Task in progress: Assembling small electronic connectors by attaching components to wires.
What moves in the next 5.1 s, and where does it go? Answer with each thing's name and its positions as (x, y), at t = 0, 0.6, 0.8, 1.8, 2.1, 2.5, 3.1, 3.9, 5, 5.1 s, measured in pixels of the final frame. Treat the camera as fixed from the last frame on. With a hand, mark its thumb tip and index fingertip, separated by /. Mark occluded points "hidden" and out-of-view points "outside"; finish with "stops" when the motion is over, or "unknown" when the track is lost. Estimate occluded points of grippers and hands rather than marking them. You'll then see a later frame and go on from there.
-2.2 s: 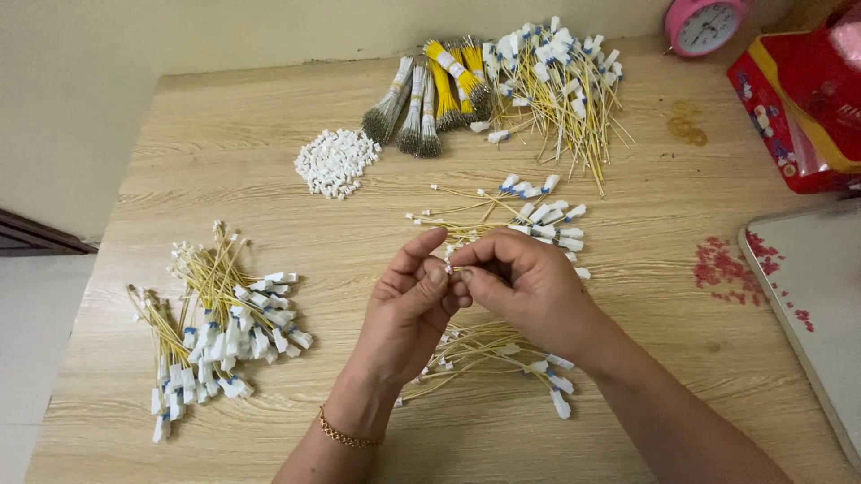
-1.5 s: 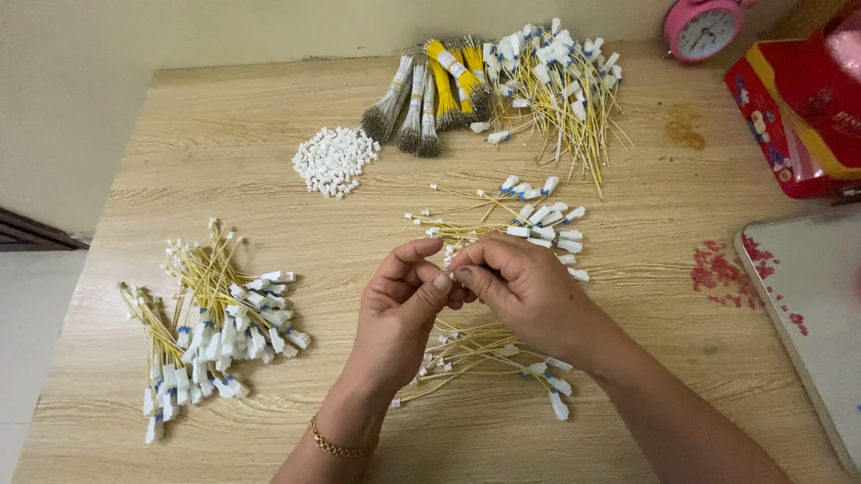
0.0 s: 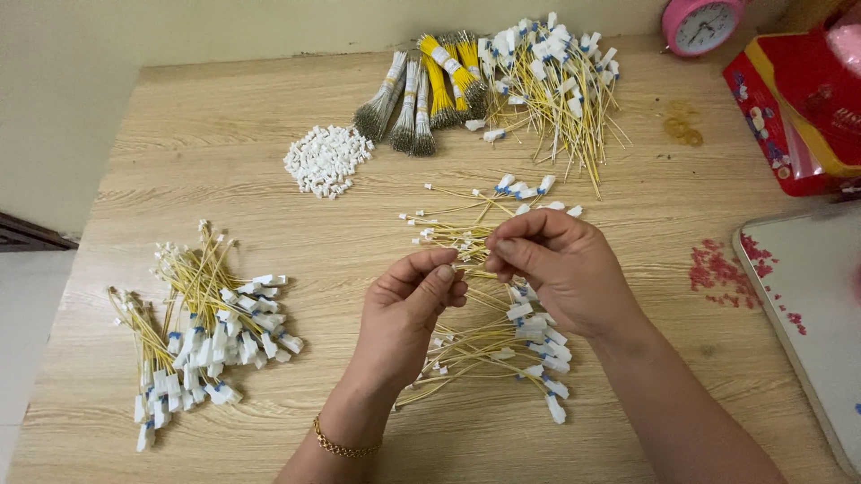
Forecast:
left hand: (445, 270)/(451, 253) (446, 269)/(452, 251) (447, 267)/(451, 248) (448, 270)/(443, 243) (455, 275)/(444, 243) (461, 281)/(451, 244) (459, 283)/(448, 242) (456, 294)/(447, 244) (471, 193)/(475, 188) (471, 181)/(476, 175)
right hand: (503, 244)/(504, 233) (497, 261)/(490, 249) (485, 271)/(479, 255) (482, 276)/(474, 265) (479, 273)/(470, 273) (476, 285)/(463, 282) (474, 287)/(466, 283) (475, 296)/(466, 289) (720, 274)/(716, 266) (714, 272)/(710, 264)

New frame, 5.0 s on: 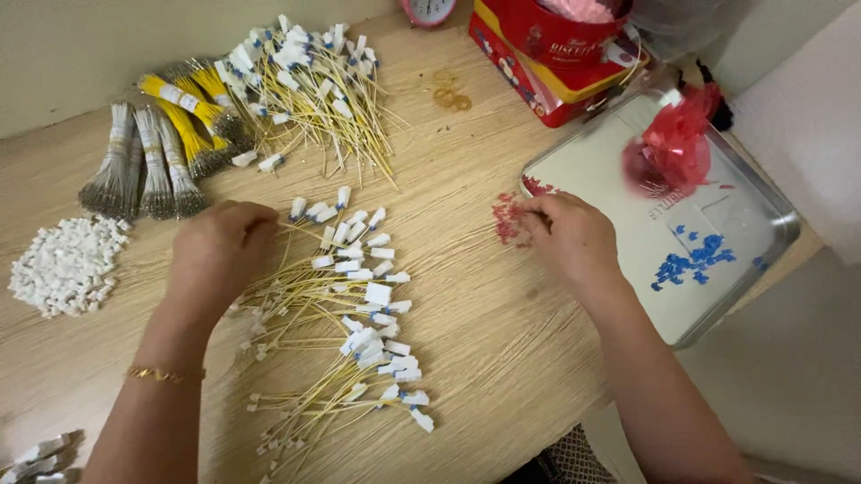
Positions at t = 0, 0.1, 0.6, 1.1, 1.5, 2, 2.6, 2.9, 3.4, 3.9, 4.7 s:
yellow wire with white connectors: (299, 230) (293, 227) (273, 281) (290, 295) (297, 312) (270, 329) (282, 325) (285, 331) (291, 339) (296, 377) hidden
left hand: (272, 229)/(275, 221) (258, 221)/(261, 212) (200, 298)/(191, 281) (227, 326)/(225, 312) (247, 331)/(247, 313) (250, 330)/(227, 303) (271, 332)/(243, 303) (274, 338)/(251, 304) (272, 348)/(239, 300) (275, 401)/(262, 346) (227, 244)/(227, 235)
right hand: (524, 221)/(520, 215) (521, 220)/(517, 212) (497, 218)/(496, 213) (464, 210)/(469, 216) (335, 300)/(326, 283) (274, 325)/(261, 323) (272, 329)/(266, 329) (278, 329)/(265, 337) (297, 343)/(282, 345) (290, 387)/(283, 400) (502, 209)/(504, 204)

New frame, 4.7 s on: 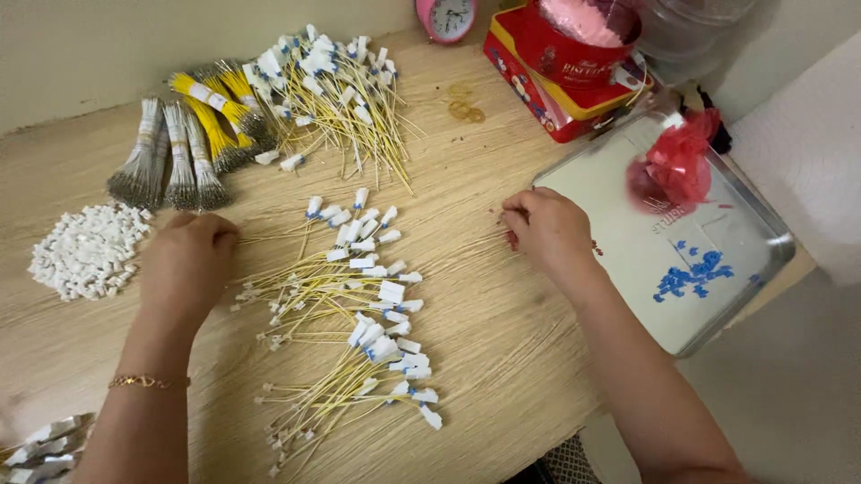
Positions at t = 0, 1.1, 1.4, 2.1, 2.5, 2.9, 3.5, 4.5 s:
yellow wire with white connectors: (280, 230) (278, 302) (268, 317) (270, 329) (274, 334) (282, 344) (283, 347) hidden
left hand: (231, 242)/(231, 233) (217, 306)/(215, 292) (230, 322)/(226, 304) (256, 334)/(237, 309) (269, 339)/(244, 311) (273, 350)/(251, 317) (271, 355)/(242, 309) (200, 278)/(194, 258)
right hand: (505, 217)/(506, 211) (298, 324)/(288, 310) (274, 359)/(257, 339) (277, 338)/(261, 334) (269, 333)/(261, 334) (278, 343)/(260, 345) (285, 349)/(266, 352) (503, 212)/(503, 214)

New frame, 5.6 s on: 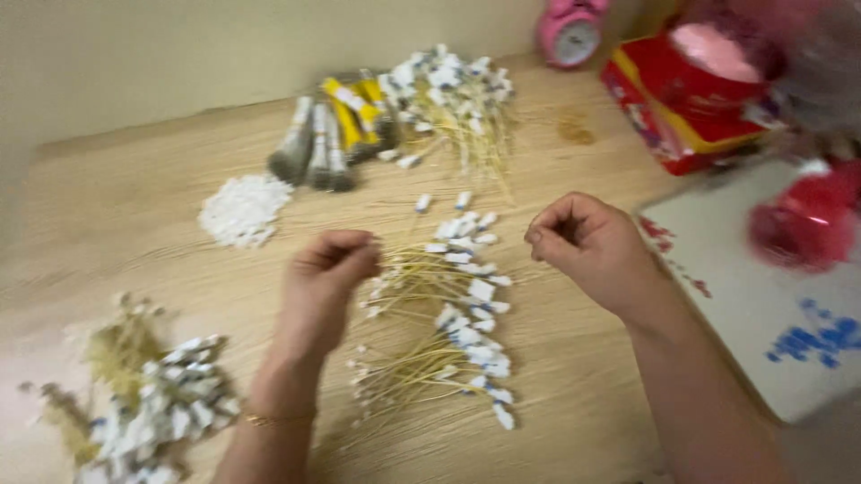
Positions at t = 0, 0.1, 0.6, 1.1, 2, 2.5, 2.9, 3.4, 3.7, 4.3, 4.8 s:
yellow wire with white connectors: (410, 250) (423, 259) (399, 280) (402, 281) (407, 283) (405, 287) stops
left hand: (376, 251)/(365, 239) (385, 267)/(375, 252) (379, 274)/(374, 260) (380, 275)/(382, 267) (392, 285)/(380, 264) (389, 286)/(380, 264) (388, 289)/(378, 261) (386, 290)/(376, 260) (384, 291)/(375, 260) (387, 292)/(375, 259) (397, 294)/(390, 264)
right hand: (533, 241)/(538, 227) (486, 251)/(481, 232) (397, 281)/(392, 267) (407, 279)/(401, 271) (404, 281)/(402, 280) (402, 281)/(394, 282) (403, 289)/(396, 285) (407, 299)/(398, 289) (403, 291)/(396, 287) (405, 297)/(398, 291) (406, 299)/(393, 292)

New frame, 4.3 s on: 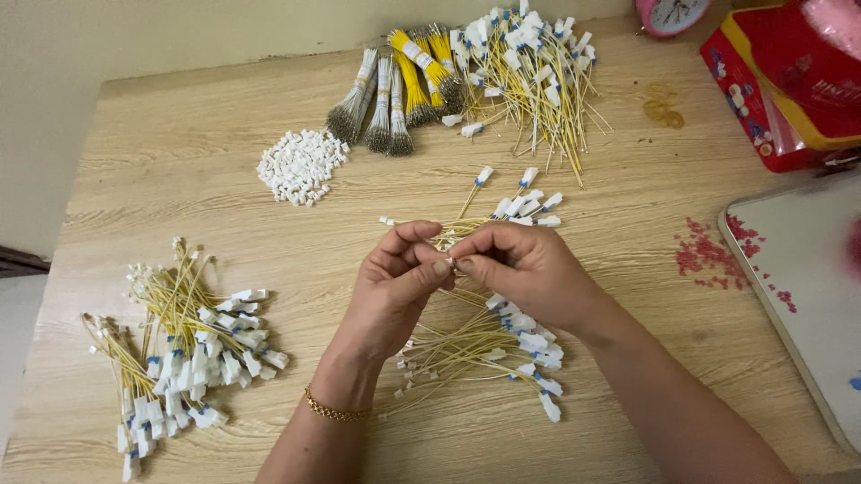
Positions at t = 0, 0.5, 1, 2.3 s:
left hand: (444, 263)/(434, 228) (456, 266)/(450, 234) (396, 337)/(402, 322) (414, 224)/(409, 219)
right hand: (464, 269)/(458, 263) (467, 271)/(454, 263) (661, 209)/(659, 207) (566, 225)/(556, 211)

